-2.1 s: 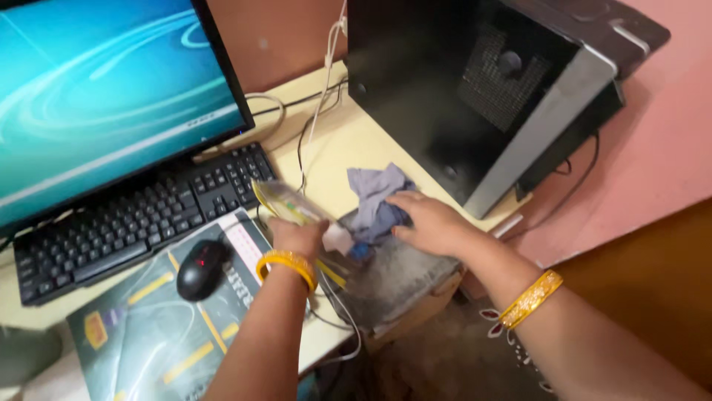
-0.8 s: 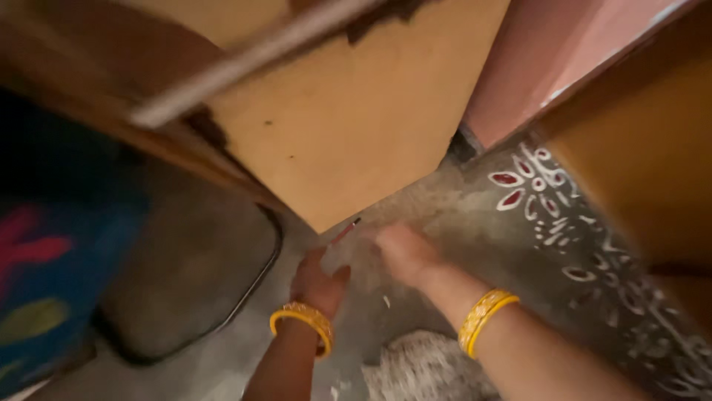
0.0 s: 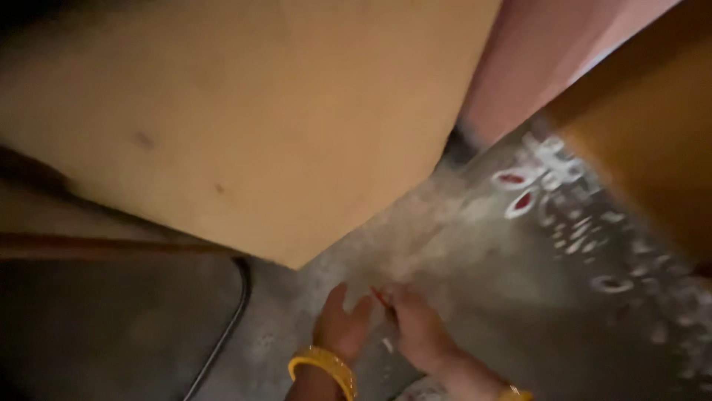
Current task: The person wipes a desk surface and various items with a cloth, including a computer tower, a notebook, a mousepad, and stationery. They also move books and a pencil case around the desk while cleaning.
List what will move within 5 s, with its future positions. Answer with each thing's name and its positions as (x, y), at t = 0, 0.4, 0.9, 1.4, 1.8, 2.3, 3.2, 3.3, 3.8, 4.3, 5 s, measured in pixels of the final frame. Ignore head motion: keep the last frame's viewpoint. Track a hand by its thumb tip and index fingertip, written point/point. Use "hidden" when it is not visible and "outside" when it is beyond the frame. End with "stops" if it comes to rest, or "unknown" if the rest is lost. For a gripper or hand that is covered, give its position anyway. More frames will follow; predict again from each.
red pen: (383, 301) (558, 51) hidden outside outside outside outside outside outside hidden hidden
left hand: (368, 298)/(342, 284) (553, 87)/(524, 66) unknown
right hand: (386, 310)/(382, 293) (607, 84)/(582, 43) unknown

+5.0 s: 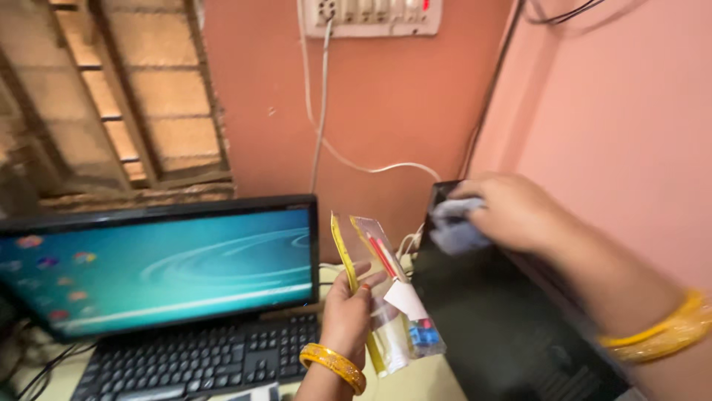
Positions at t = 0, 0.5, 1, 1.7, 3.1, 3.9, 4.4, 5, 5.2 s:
grey-blue cloth: (456, 225) (459, 194) (543, 228) (604, 227) (424, 337) outside (371, 385) (363, 295) (364, 274)
clear pencil pouch with yellow zipper: (389, 295) (429, 257) (478, 194) (518, 238) (523, 237) stops
red pen: (383, 258) (422, 222) (469, 161) (498, 211) stops
worn grey mousepad: outside outside outside outside (371, 372) (344, 385) (337, 350) (304, 341) (297, 336)
left hand: (369, 290)/(370, 269) (412, 239)/(414, 226) (468, 185)/(464, 165) (507, 217)/(488, 210) (357, 385)/(355, 343) (330, 332)/(343, 325) (303, 322)/(307, 316) (279, 325)/(283, 322) (285, 325)/(288, 323)
right hand: (474, 215)/(460, 205) (460, 205)/(459, 179) (549, 247)/(532, 236) (568, 212)/(574, 197) (430, 330)/(412, 313) (378, 355)/(368, 347) outside/(379, 388) (334, 332)/(346, 311) (348, 304)/(349, 292)

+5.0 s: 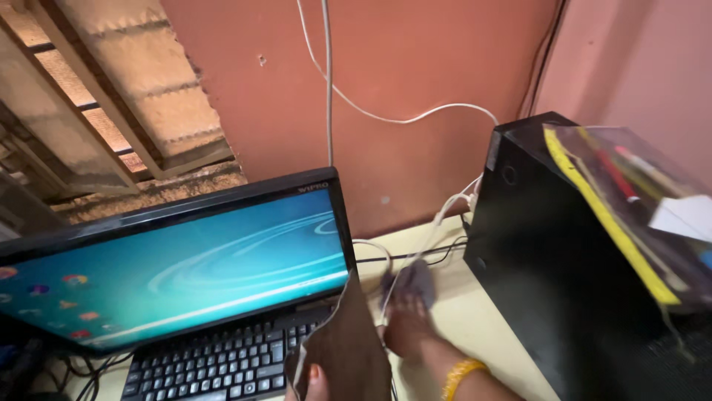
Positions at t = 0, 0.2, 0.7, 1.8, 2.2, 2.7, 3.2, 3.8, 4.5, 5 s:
grey-blue cloth: (411, 285) (408, 260) (509, 358) (427, 314) (447, 269) outside outside (509, 389) outside outside
worn grey mousepad: (347, 354) (339, 344) (376, 389) outside (396, 355) (463, 366) (455, 376) (448, 359) (439, 385) (439, 385)
left hand: (316, 335)/(321, 326) (323, 330)/(327, 324) (348, 344)/(357, 325) (353, 375)/(367, 352) (376, 336)/(381, 317) (431, 304)/(437, 282) (402, 354)/(399, 319) outside/(410, 384) outside outside/(301, 398)
right hand: (382, 327)/(392, 299) (394, 294)/(393, 277) (481, 397)/(499, 358) (433, 326)/(430, 327) (448, 279)/(441, 269) outside (545, 396)/(529, 384) (500, 382)/(517, 368) outside outside

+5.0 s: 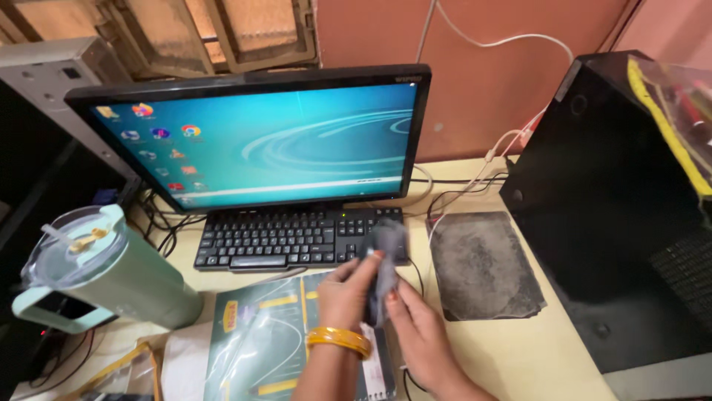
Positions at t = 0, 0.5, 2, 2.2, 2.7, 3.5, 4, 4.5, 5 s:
grey-blue cloth: (385, 262) (516, 261) (494, 257) (478, 262) (519, 265) (503, 332) (352, 289) (346, 292) (328, 286)
worn grey mousepad: (485, 265) (485, 265) (484, 250) (490, 255) (480, 257) (493, 267) (463, 263) stops
black wired mouse: (373, 278) (479, 238) (477, 265) stops
green spiral notebook: (284, 345) (284, 345) (284, 345) (284, 345) (284, 345) (284, 345) (296, 343) (314, 338) (311, 326)
left hand: (375, 255)/(364, 254) (500, 252)/(461, 241) (456, 294)/(455, 295) (456, 298)/(454, 297) (458, 298)/(458, 285) (468, 318)/(468, 294) (254, 313)/(240, 308) (227, 320)/(219, 325) (249, 311)/(265, 306)
right hand: (394, 283)/(387, 258) (529, 264)/(522, 249) (495, 272)/(502, 248) (471, 279)/(482, 242) (513, 302)/(518, 267) (525, 361)/(507, 338) (337, 352)/(326, 313) (350, 312)/(341, 284) (322, 312)/(323, 271)

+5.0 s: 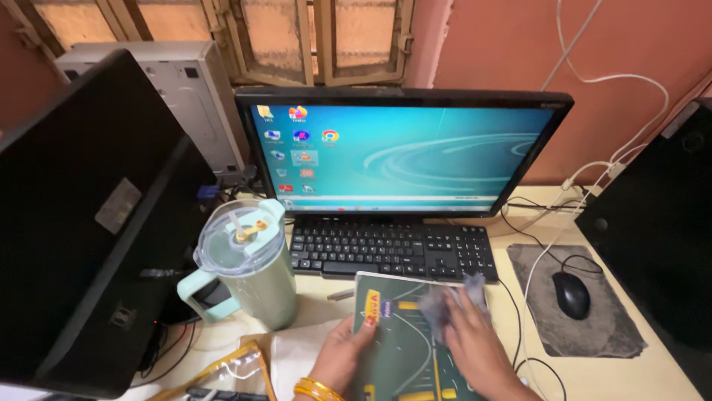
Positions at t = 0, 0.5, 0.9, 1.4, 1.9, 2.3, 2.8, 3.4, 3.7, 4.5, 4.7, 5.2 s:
grey-blue cloth: (451, 303) (473, 235) (515, 238) (400, 307) (429, 327) (559, 221) (573, 298) (679, 300) (649, 334) (363, 385) (388, 352) (396, 341)
green spiral notebook: (414, 343) (453, 327) (488, 257) (416, 307) (413, 309) (484, 242) (521, 322) (630, 332) (624, 359) (580, 335) stops
brown-covered book: hidden hidden (412, 361) (412, 361) (412, 361) (412, 361) (412, 361) (412, 361) (412, 361) (412, 361) (412, 361) outside
blue plastic packet: hidden hidden (437, 317) (437, 317) (437, 317) (437, 317) (437, 317) (437, 317) (437, 317) (437, 317) (429, 302) (432, 306)
left hand: (372, 323)/(382, 318) (417, 301)/(433, 287) (377, 235)/(367, 219) (353, 302)/(371, 306) (356, 294)/(376, 298) (371, 237)/(382, 234) (496, 307)/(497, 296) (569, 337)/(554, 326) (578, 380)/(568, 367) outside/(343, 373) outside/(341, 364) outside/(331, 362)
right hand: (444, 330)/(444, 287) (492, 235)/(469, 227) (525, 293)/(525, 266) (382, 335)/(375, 307) (452, 368)/(448, 336) (534, 265)/(529, 246) (538, 300)/(555, 269) (671, 315)/(655, 304) (664, 356)/(657, 323) outside/(363, 368) (405, 380)/(396, 330) (381, 372)/(396, 327)

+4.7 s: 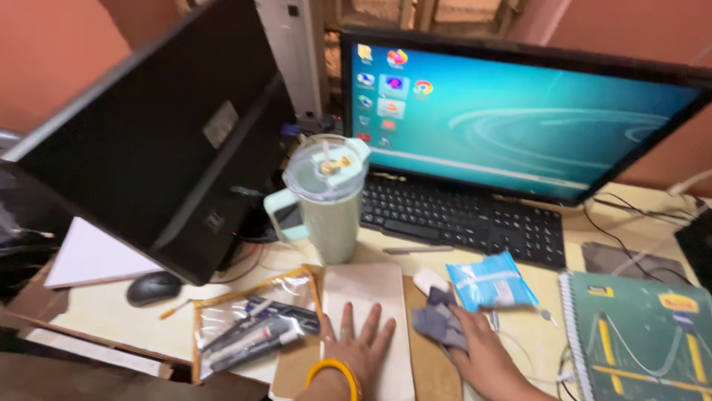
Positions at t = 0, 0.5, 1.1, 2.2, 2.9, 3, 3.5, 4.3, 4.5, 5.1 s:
grey-blue cloth: (439, 320) (451, 310) (564, 231) (576, 245) (485, 309) (438, 314) (566, 280) (605, 330) (554, 274) (511, 275)
brown-covered book: (414, 351) (442, 381) (612, 374) (577, 331) (483, 307) (481, 304) (511, 313) (535, 324) (527, 330) (522, 326)
left hand: (377, 383)/(394, 317) outside/(387, 313) (403, 384)/(377, 310) (424, 284)/(434, 276) (395, 297)/(403, 296) (394, 297)/(404, 295) (400, 290)/(409, 287) (403, 282)/(402, 279) (420, 308)/(411, 301) (421, 292)/(431, 296)
right hand: (452, 349)/(451, 302) (433, 335)/(452, 298) (564, 269)/(556, 210) (569, 267)/(570, 241) (439, 319)/(430, 299) (414, 316)/(407, 299) (537, 284)/(542, 271) (601, 336)/(584, 316) (531, 283)/(546, 247) (488, 294)/(496, 269)

